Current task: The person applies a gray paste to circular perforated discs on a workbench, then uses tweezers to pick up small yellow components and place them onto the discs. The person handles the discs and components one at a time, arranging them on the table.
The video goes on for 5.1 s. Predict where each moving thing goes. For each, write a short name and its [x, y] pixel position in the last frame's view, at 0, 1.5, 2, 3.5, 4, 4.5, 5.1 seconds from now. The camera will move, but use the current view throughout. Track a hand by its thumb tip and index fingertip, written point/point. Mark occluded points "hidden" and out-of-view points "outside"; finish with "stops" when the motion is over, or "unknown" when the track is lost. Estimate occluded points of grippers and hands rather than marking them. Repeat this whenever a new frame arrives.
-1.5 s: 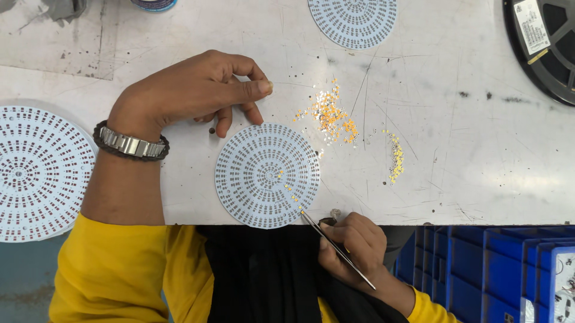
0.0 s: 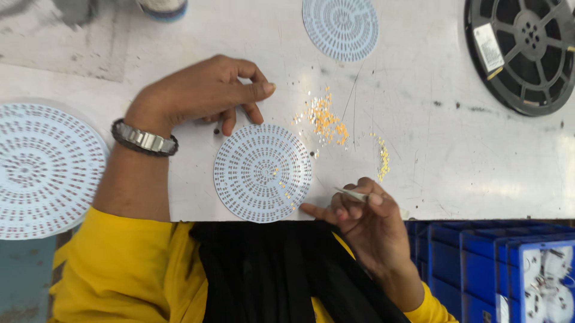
metal tweezers: [354, 194] [369, 199] [410, 151] [378, 151] [362, 137] [360, 146] [357, 144]
left hand: [270, 89]/[264, 99] [260, 68]/[256, 83] [292, 90]/[275, 101] [283, 102]/[274, 114] stops
right hand: [373, 194]/[361, 205] [361, 196]/[351, 184] [393, 146]/[385, 136] [360, 141]/[360, 137] [353, 138]/[347, 128] [355, 147]/[347, 134] [352, 151]/[341, 136]

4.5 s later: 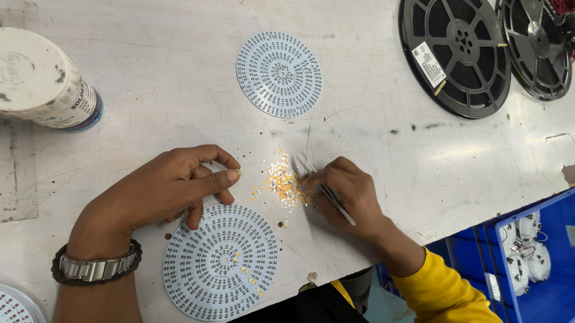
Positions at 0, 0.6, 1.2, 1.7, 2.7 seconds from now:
metal tweezers: [329, 191] [326, 190] [326, 185] [334, 182] [325, 174]
right hand: [325, 192]/[313, 184] [323, 195]/[308, 188] [328, 188]/[312, 179] [324, 182]/[317, 174] [314, 174]/[316, 170]

